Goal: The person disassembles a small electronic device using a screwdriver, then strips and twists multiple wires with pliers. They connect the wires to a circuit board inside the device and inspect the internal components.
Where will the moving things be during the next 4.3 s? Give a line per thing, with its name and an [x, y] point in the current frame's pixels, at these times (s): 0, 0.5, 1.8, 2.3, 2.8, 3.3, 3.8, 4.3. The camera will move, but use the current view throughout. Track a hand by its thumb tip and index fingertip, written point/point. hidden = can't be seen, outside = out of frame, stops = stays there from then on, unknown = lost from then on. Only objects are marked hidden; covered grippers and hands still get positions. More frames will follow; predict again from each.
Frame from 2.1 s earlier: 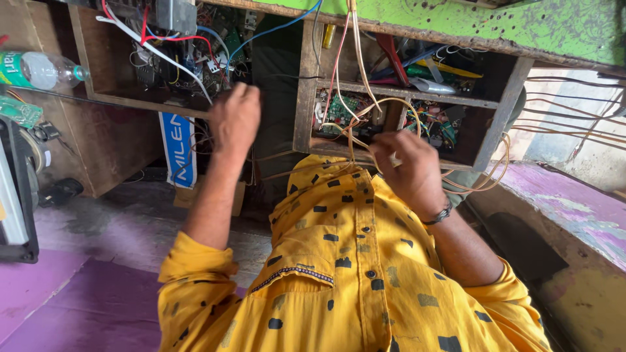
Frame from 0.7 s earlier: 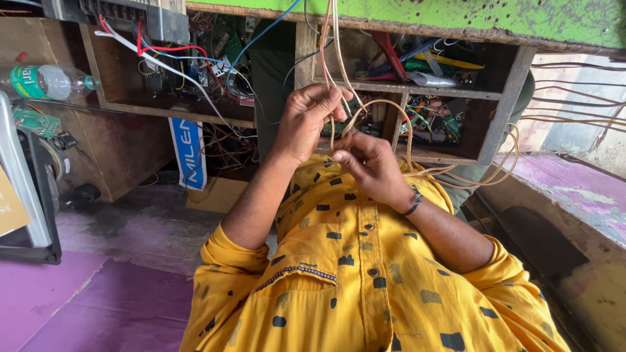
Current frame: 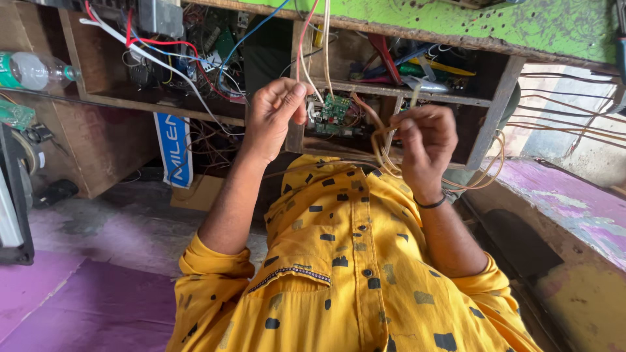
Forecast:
wire stripper with red and black handles: [621, 39] [621, 39] [621, 39] [621, 39] outside [433, 105] [425, 111] [417, 115]
long tan twin cable: [383, 137] [432, 129] [406, 161] [400, 156] [395, 147] [392, 145] stops
bunch of cream and red wire leads: [313, 54] [320, 58] [346, 39] [336, 30] [334, 12] [337, 15] [333, 21] [331, 19]
left hand: [300, 87]/[310, 93] [336, 109]/[329, 87] [419, 122]/[415, 97] [416, 86]/[414, 78] [401, 74]/[396, 70] [419, 81]/[415, 78] [415, 85]/[406, 80] [410, 80]/[406, 77]
right hand: [406, 122]/[411, 119] [499, 110]/[513, 110] [437, 101]/[435, 97] [619, 46]/outside outside [414, 121]/[425, 77] [415, 128]/[417, 104] [397, 146]/[394, 118]

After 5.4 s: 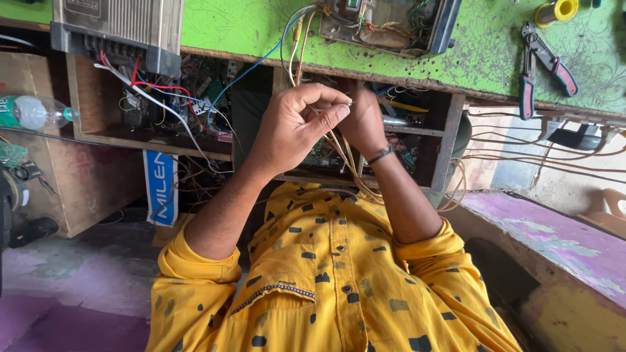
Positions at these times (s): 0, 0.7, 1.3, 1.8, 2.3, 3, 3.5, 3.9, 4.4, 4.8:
long tan twin cable: [350, 164] [358, 175] [349, 178] [354, 181] [356, 178] [359, 168] [363, 182] stops
bunch of cream and red wire leads: [296, 64] [300, 76] [299, 81] [304, 84] [301, 83] [299, 86] [303, 100] stops
left hand: [345, 112]/[347, 105] [363, 127]/[369, 116] [354, 135]/[352, 129] [359, 143]/[352, 133] [361, 131]/[355, 129] [354, 110]/[350, 104] [359, 153]/[368, 132] [356, 151]/[363, 144] [358, 155]/[365, 140] [362, 152]/[365, 123]
right hand: [332, 102]/[337, 79] [359, 138]/[362, 125] [364, 139]/[361, 127] [369, 135]/[376, 136] [374, 138]/[371, 133] [370, 155]/[373, 152] [373, 155]/[376, 151] [365, 162]/[380, 141] [370, 146]/[375, 148] [373, 141]/[381, 151]

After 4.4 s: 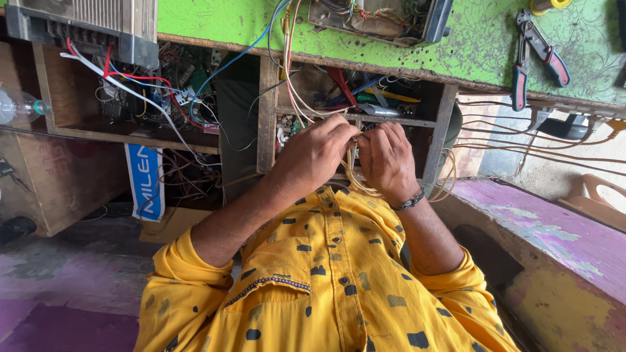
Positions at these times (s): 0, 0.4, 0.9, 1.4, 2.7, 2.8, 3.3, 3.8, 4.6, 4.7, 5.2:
open metal car stereo with black front panel: [379, 20] [379, 20] [379, 20] outside outside outside outside outside outside outside outside
long tan twin cable: [352, 174] [351, 174] [353, 176] [344, 159] stops
bunch of cream and red wire leads: [292, 88] [293, 88] [295, 88] [305, 102] stops
left hand: [350, 146]/[357, 131] [354, 143]/[356, 113] [364, 144]/[365, 122] outside outside outside outside outside outside outside outside
right hand: [362, 137]/[367, 139] [364, 131]/[373, 141] [379, 133]/[379, 132] [401, 38]/[432, 17] [362, 67]/[405, 43] [377, 66]/[411, 35] [392, 60]/[403, 47] [401, 62]/[413, 50] [419, 49]/[428, 31] [412, 57]/[449, 26] [414, 26]/outside

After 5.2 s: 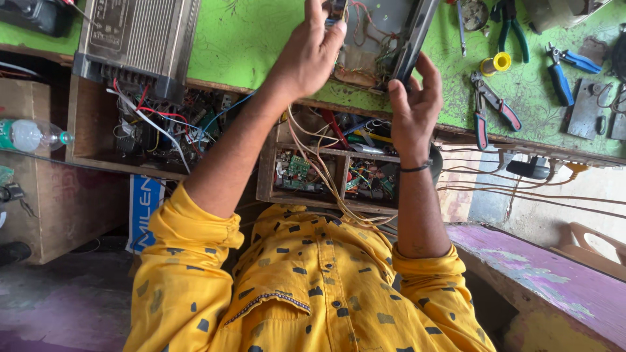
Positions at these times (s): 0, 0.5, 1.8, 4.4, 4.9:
open metal car stereo with black front panel: [378, 43] [368, 30] [393, 47] [350, 60] [350, 60]
bunch of cream and red wire leads: [298, 129] [298, 129] [298, 129] [298, 129] [284, 113]
left hand: [341, 21]/outside [316, 30]/[317, 9] [359, 65]/[360, 52] unknown
right hand: [392, 82]/[421, 52] [396, 72]/[420, 38] [383, 80]/[389, 61] [345, 137]/[337, 125] [336, 157]/[336, 152]

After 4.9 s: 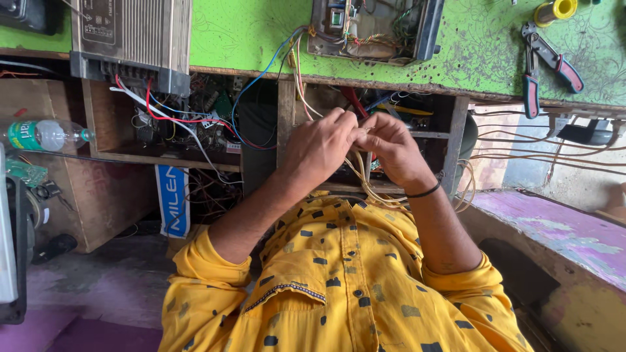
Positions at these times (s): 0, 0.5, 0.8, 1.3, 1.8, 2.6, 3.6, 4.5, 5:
open metal car stereo with black front panel: [374, 29] [374, 29] [374, 29] [374, 29] [374, 29] [335, 69] [340, 109] [346, 112] [345, 113]
long tan twin cable: [362, 174] [365, 183] [374, 176] [371, 192] stops
bunch of cream and red wire leads: [301, 93] [299, 88] [293, 80] [425, 169] stops
left hand: [359, 129]/[346, 128] [328, 137]/[313, 140] [323, 145]/[302, 131] [284, 96]/[269, 68] [290, 8]/outside [333, 154]/[238, 72] [363, 208]/[317, 130] [368, 214]/[332, 138] [367, 212]/[330, 138]
right hand: [361, 137]/[361, 131] [391, 156]/[390, 158] [401, 131]/[401, 131] [484, 127]/[485, 121] [556, 132]/[596, 103] [393, 63]/[390, 14] [390, 61]/[372, 22] stops

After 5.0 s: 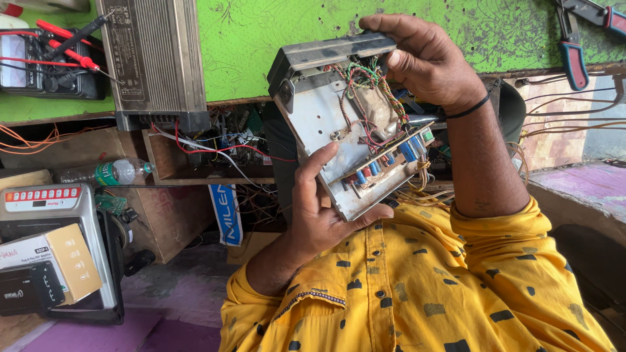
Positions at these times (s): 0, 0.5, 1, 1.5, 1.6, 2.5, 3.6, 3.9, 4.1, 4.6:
open metal car stereo with black front panel: [348, 122] [348, 120] [316, 74] [323, 59] [325, 56] [353, 80] [374, 112] [364, 104] [362, 100] [360, 113]
left hand: [384, 218]/[334, 150] [379, 213]/[328, 146] [288, 145]/[253, 111] [284, 123]/[258, 90] [284, 119]/[260, 86] [317, 132]/[301, 102] [323, 135]/[317, 107] [317, 123]/[316, 91] [317, 117]/[317, 86] [315, 112]/[320, 85]
right hand: [389, 60]/[368, 26] [393, 61]/[372, 25] [395, 59]/[395, 10] [402, 57]/[418, 0] [403, 55]/outside [369, 109]/[361, 109] [378, 137]/[374, 134] [370, 131]/[364, 120] [367, 121]/[358, 108] [371, 131]/[358, 110]

